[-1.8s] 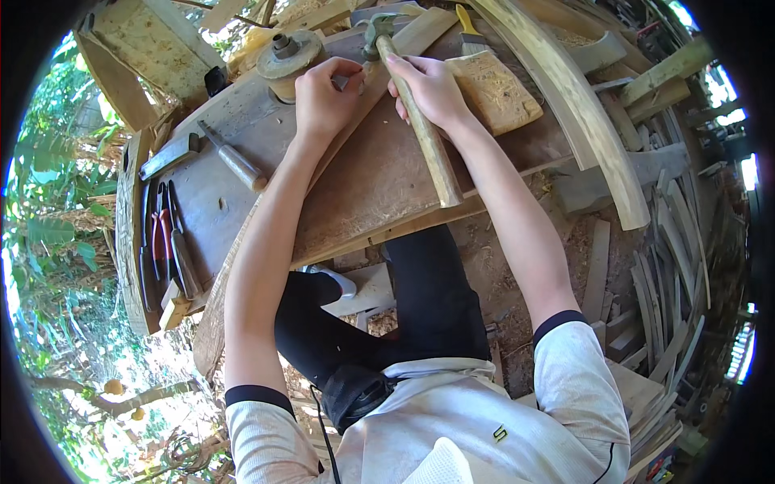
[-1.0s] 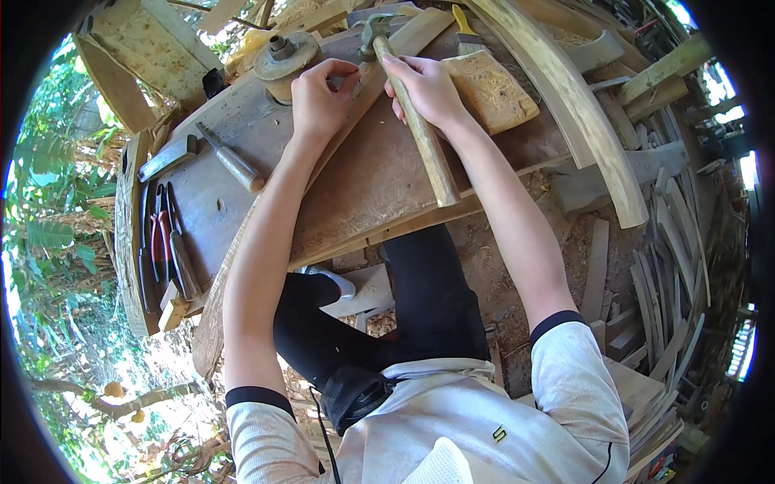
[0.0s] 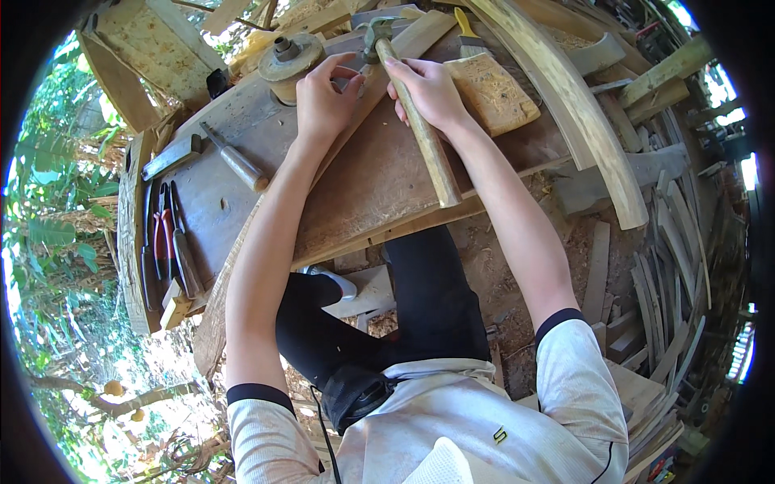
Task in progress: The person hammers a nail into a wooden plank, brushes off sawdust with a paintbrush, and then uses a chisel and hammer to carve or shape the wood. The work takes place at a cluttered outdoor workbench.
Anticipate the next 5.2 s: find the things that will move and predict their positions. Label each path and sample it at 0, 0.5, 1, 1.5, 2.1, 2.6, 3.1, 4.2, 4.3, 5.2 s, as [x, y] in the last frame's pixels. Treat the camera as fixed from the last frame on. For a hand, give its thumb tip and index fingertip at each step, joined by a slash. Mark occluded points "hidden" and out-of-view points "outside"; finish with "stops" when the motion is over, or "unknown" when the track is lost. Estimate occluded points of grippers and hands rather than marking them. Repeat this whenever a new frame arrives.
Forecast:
left hand: [360, 77]/[353, 56] [362, 79]/[342, 46] [361, 79]/[341, 46] [363, 80]/[360, 75] [357, 76]/[355, 71] [360, 77]/[356, 68] [363, 78]/[339, 42] [360, 77]/[357, 70] [359, 75]/[356, 69] [359, 79]/[350, 54]

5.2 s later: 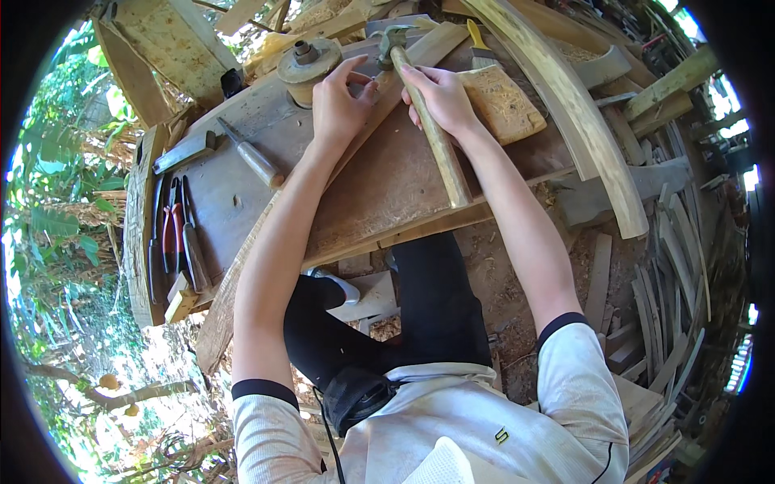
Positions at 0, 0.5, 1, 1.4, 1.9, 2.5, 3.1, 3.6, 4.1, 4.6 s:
claw hammer with wooden handle: [427, 116] [433, 123] [431, 115] [432, 117] [430, 115] [430, 116] [429, 127] [416, 84] [410, 89] [407, 86]
small metal nail: [375, 80] [375, 82] [378, 83] [378, 84] [374, 81] [376, 81] [377, 81] [372, 82] [369, 70] [338, 100]
left hand: [375, 84]/[367, 59] [377, 85]/[358, 48] [376, 85]/[360, 53] [375, 86]/[375, 80] [371, 84]/[368, 79] [372, 84]/[368, 78] [376, 85]/[359, 53] [372, 84]/[367, 64] [365, 73]/[364, 65] [331, 103]/[331, 99]
right hand: [403, 65]/[401, 90] [408, 69]/[406, 98] [407, 65]/[406, 92] [410, 67]/[403, 87] [409, 65]/[405, 89] [409, 66]/[407, 92] [408, 74]/[403, 97] [397, 34]/[391, 58] [388, 44]/[387, 66] [386, 42]/[385, 64]

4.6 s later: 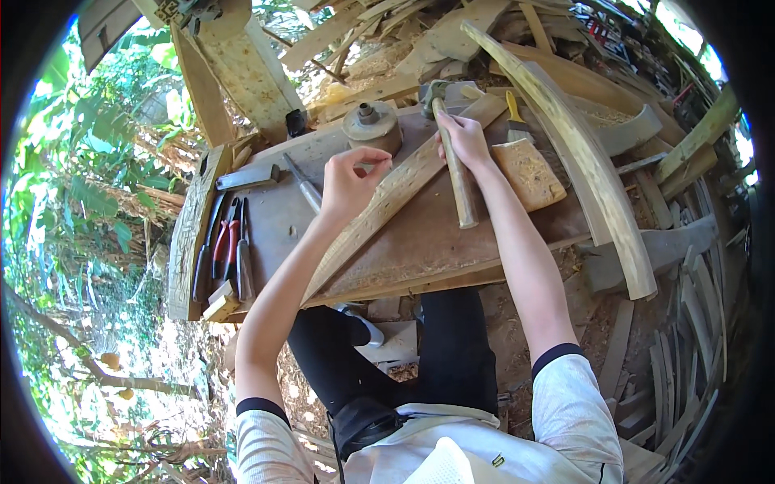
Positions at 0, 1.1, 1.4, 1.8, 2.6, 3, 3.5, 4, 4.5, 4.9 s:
claw hammer with wooden handle: [452, 152] [452, 157] [452, 156] [451, 157] [455, 199] [456, 194] [455, 198] [459, 175] stops
small metal nail: [392, 160] [411, 155] [414, 155] stops
left hand: [387, 161]/[387, 158] [406, 155]/[404, 150] [411, 158]/[411, 152] [413, 158]/[412, 147] [417, 160]/[399, 121] [415, 159]/[401, 124] [414, 160]/[404, 134] [415, 158]/[414, 152] stops
right hand: [437, 111]/[435, 130] [435, 112]/[434, 132] [436, 113]/[434, 132] [434, 114]/[432, 134] [442, 159]/[432, 172] [443, 154]/[433, 172] [442, 152]/[434, 173] [445, 130]/[442, 151] stops

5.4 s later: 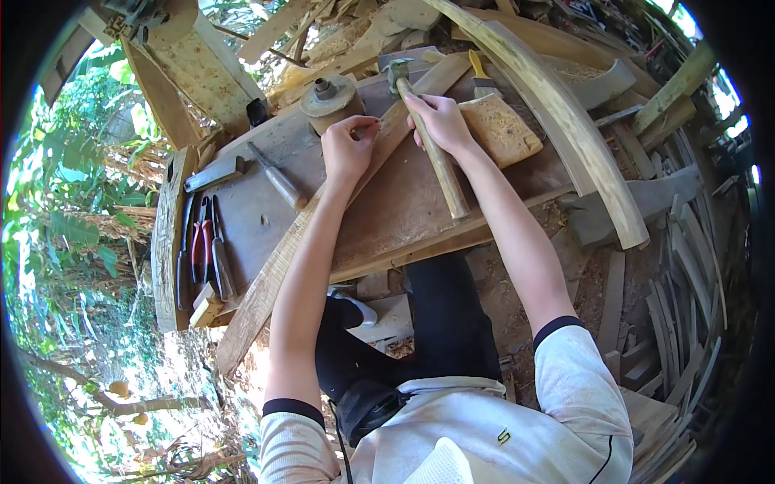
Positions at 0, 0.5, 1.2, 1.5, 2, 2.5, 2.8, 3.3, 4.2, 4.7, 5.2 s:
claw hammer with wooden handle: [427, 139] [433, 141] [429, 162] [428, 151] [430, 145] [431, 146] [432, 146] [431, 146] [433, 157] [435, 142] [433, 147]
right hand: [407, 93]/[404, 114] [414, 92]/[409, 115] [404, 118]/[402, 141] [405, 105]/[403, 127] [408, 103]/[407, 126] [409, 103]/[402, 119] [408, 103]/[403, 121] [407, 104]/[401, 118] [406, 112]/[404, 135] [414, 97]/[409, 118] [412, 103]/[405, 120]

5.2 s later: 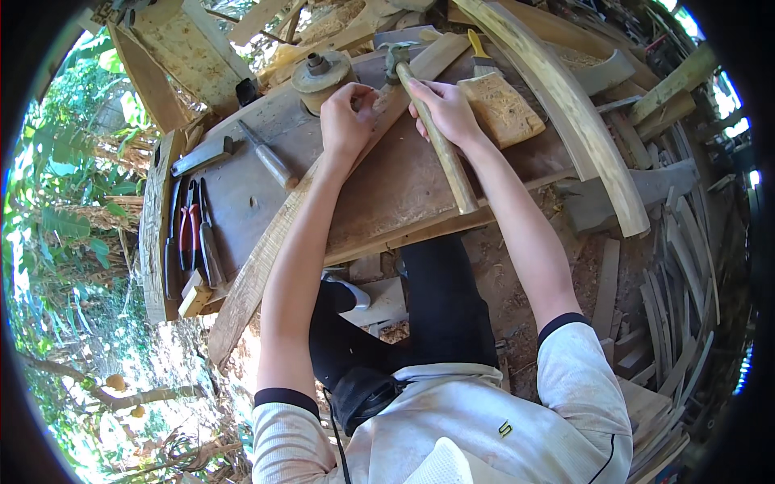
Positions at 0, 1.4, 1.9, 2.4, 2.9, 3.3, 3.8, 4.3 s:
right hand: [411, 80]/[403, 97] [420, 78]/[409, 96] [410, 88]/[406, 113] [410, 84]/[408, 107] [409, 86]/[407, 110] [406, 88]/[398, 101] [409, 86]/[407, 110] [409, 88]/[402, 109]

